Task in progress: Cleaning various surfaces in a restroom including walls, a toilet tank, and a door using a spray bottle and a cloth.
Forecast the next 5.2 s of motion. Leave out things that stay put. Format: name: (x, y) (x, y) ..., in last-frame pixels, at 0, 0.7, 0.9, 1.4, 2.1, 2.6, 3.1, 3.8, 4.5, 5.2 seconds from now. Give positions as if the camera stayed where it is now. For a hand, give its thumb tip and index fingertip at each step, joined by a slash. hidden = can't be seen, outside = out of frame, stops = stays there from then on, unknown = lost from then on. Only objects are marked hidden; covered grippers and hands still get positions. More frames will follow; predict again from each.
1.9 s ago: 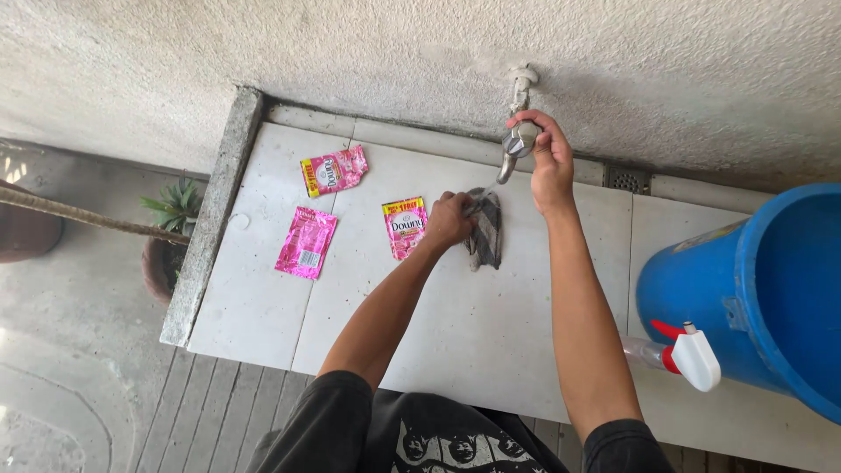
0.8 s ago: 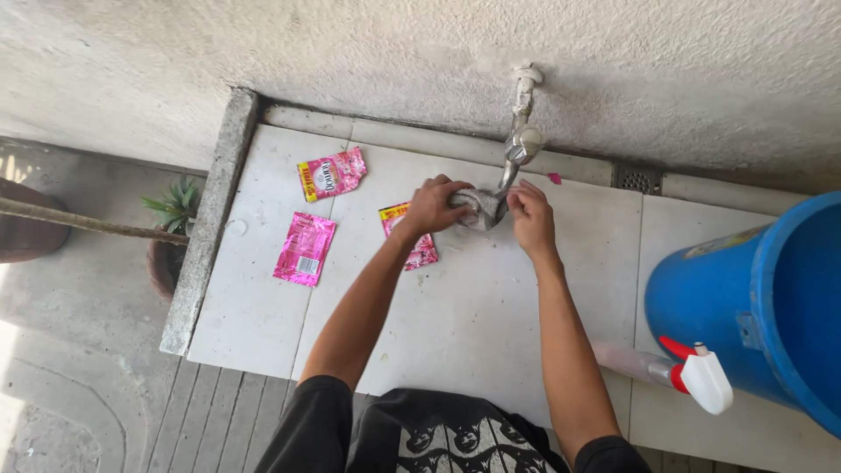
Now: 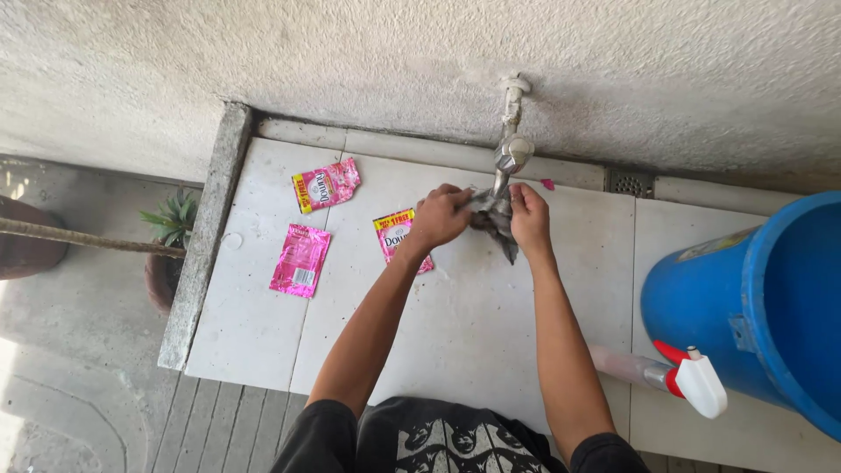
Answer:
left hand: (469, 206)/(475, 187) (489, 191)/(484, 189) (475, 185)/(462, 189) (469, 190)/(463, 187) (490, 222)/(477, 199) (475, 203)/(460, 191) (515, 205)/(497, 202) (478, 236)/(464, 211) (477, 216)/(474, 195) (521, 197)/(510, 201)
right hand: (511, 189)/(504, 193) (499, 182)/(481, 186) (522, 174)/(493, 173) (505, 193)/(489, 199) (529, 192)/(516, 190) (503, 192)/(493, 198) (526, 193)/(509, 195) (513, 212)/(502, 209) (501, 241)/(528, 211) (515, 189)/(499, 191)

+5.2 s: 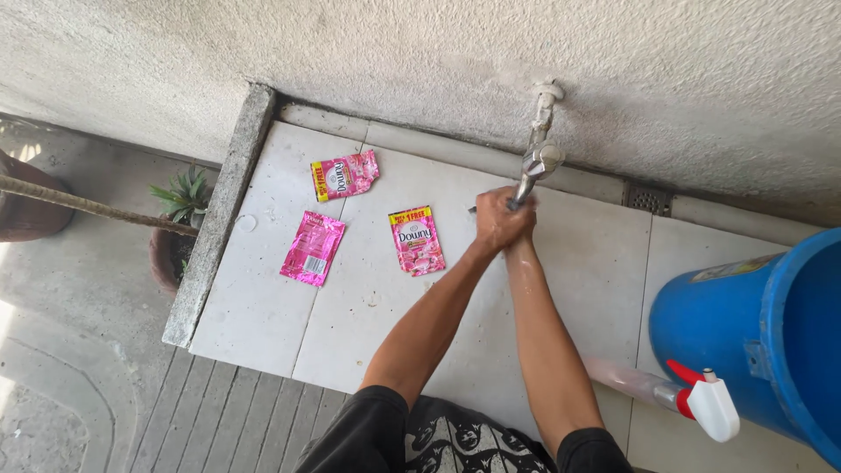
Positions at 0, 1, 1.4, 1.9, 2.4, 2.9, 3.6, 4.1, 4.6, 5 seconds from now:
gray striped cloth: (510, 205) (499, 217) (507, 226) (499, 230) (518, 228) (497, 223) (504, 219) (490, 209) (488, 225) (493, 218)
left hand: (534, 197)/(523, 201) (521, 207)/(508, 206) (522, 218)/(506, 221) (498, 235)/(483, 207) (541, 225)/(521, 222) (484, 244)/(475, 222) (506, 217)/(500, 213) (485, 227)/(467, 203) (488, 205)/(483, 209) (509, 204)/(498, 210)
right hand: (526, 190)/(509, 192) (515, 194)/(498, 200) (518, 206)/(497, 206) (517, 213)/(508, 217) (517, 208)/(503, 209) (530, 205)/(523, 202) (503, 199)/(492, 202) (517, 213)/(521, 193) (500, 200)/(492, 205) (499, 196)/(486, 202)

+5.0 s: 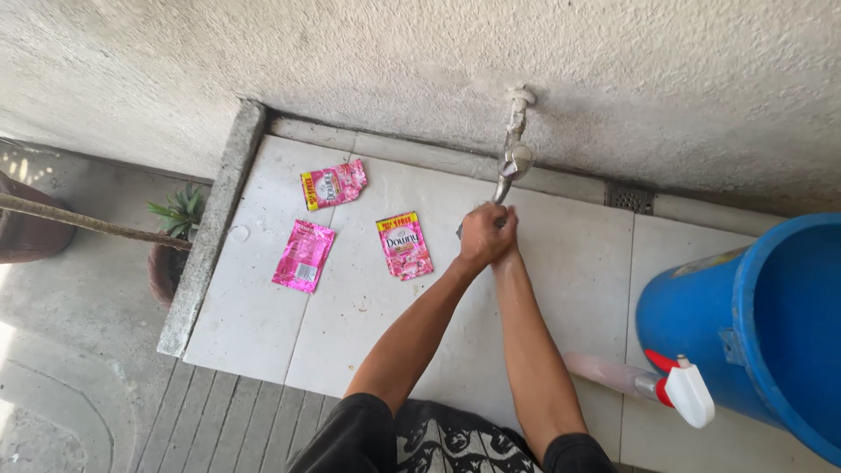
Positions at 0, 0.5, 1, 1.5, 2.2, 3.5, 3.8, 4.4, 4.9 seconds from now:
gray striped cloth: (494, 222) (472, 208) (487, 204) (496, 196) (492, 195) (482, 189) (487, 190) (508, 185) (486, 180)
chrome faucet knob: (519, 158) (519, 158) (519, 158) (521, 139) (518, 132) (588, 87) stops
left hand: (510, 208)/(499, 214) (475, 228)/(471, 196) (485, 213)/(483, 190) (495, 201)/(497, 185) (497, 200)/(488, 191) (490, 208)/(486, 192) (496, 214)/(481, 204) (496, 189)/(493, 186) (491, 201)/(482, 186)
right hand: (500, 201)/(487, 206) (488, 209)/(483, 197) (508, 197)/(511, 180) (521, 157)/(531, 122) (495, 153)/(521, 127) (494, 212)/(493, 167) (489, 205)/(485, 161) (508, 194)/(505, 183) (488, 182)/(488, 145)

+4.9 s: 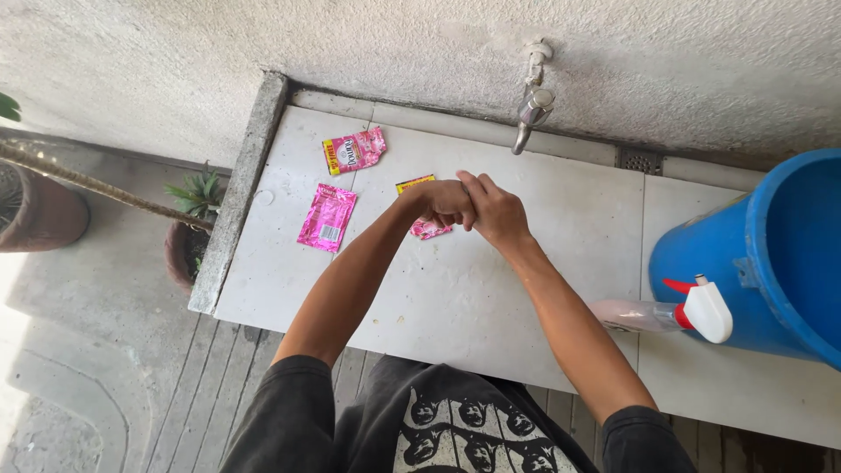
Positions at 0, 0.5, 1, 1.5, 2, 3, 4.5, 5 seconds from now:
gray striped cloth: (463, 208) (471, 201) (468, 220) (469, 267) (470, 247) (492, 248) (471, 252) (458, 246)
left hand: (469, 228)/(459, 214) (460, 201)/(460, 201) (454, 245)/(466, 207) (471, 267)/(468, 221) (442, 204)/(446, 194) (424, 240)/(415, 194) (404, 249)/(399, 226) (396, 232)/(389, 226)
right hand: (465, 210)/(460, 175) (465, 201)/(472, 193) (490, 226)/(489, 209) (491, 231)/(484, 221) (505, 269)/(501, 251) (535, 267)/(535, 243) (550, 256)/(551, 237) (539, 239)/(542, 234)

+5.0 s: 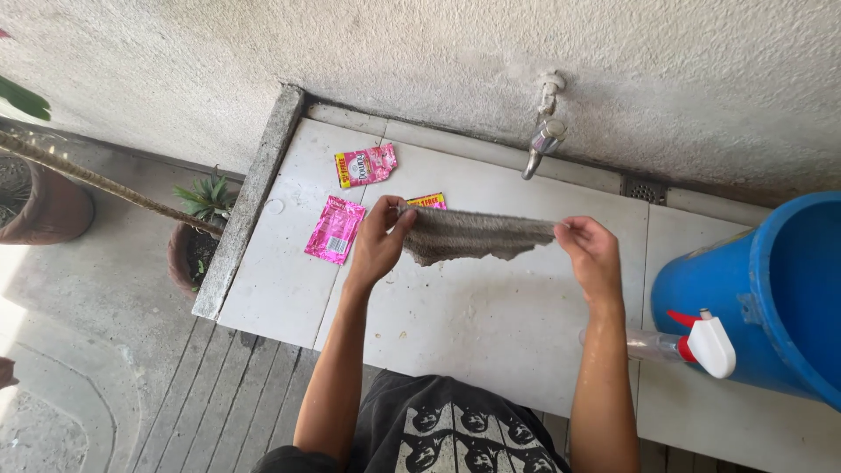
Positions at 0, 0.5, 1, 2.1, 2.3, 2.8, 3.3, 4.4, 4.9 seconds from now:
gray striped cloth: (476, 235) (465, 251) (453, 256) (448, 252) (463, 247) (459, 184) (454, 207) outside outside
spray bottle with white and red trigger: (662, 346) (662, 346) (662, 346) (662, 346) (593, 185) (500, 124) (482, 171) outside outside
left hand: (416, 219)/(410, 212) (467, 248)/(468, 226) (424, 235)/(425, 225) (432, 219)/(468, 232) (443, 212)/(476, 226) (462, 163)/(472, 177) (474, 202)/(457, 199) outside outside
right hand: (556, 233)/(559, 228) (491, 236)/(474, 232) (458, 243)/(458, 238) (665, 271)/(705, 262) (586, 208)/(642, 184) (498, 211)/(502, 186) (489, 207)/(506, 198) outside outside

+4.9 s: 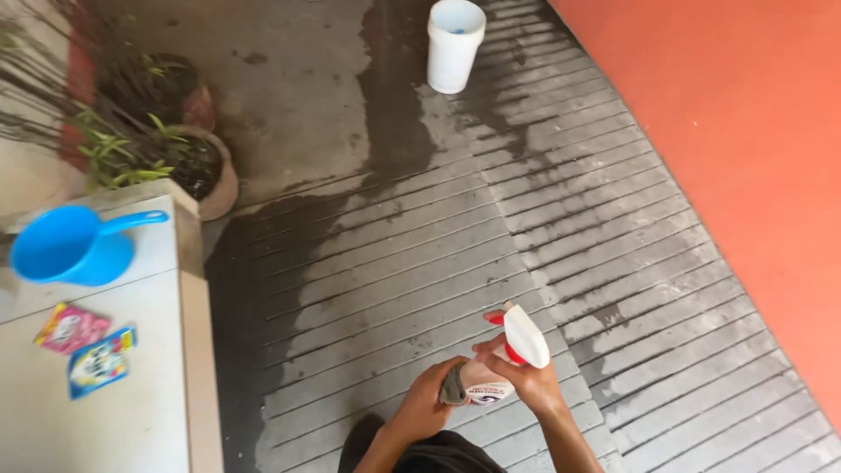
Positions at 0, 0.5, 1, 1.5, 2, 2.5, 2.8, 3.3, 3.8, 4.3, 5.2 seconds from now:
gray striped cloth: (453, 385) (440, 308) (431, 176) (484, 134) (514, 70) outside outside outside outside outside outside
spray bottle with white and red trigger: (497, 365) (507, 278) (478, 138) (524, 93) (559, 41) outside outside outside outside outside outside
left hand: (461, 400)/(465, 359) (436, 290)/(450, 293) (431, 163)/(439, 182) (484, 120)/(488, 134) (507, 54)/(514, 65) outside outside outside outside outside outside
right hand: (487, 357)/(496, 310) (497, 279)/(503, 258) (488, 155)/(497, 143) (528, 110)/(534, 101) (556, 60)/(557, 55) (560, 1)/outside outside outside outside outside outside

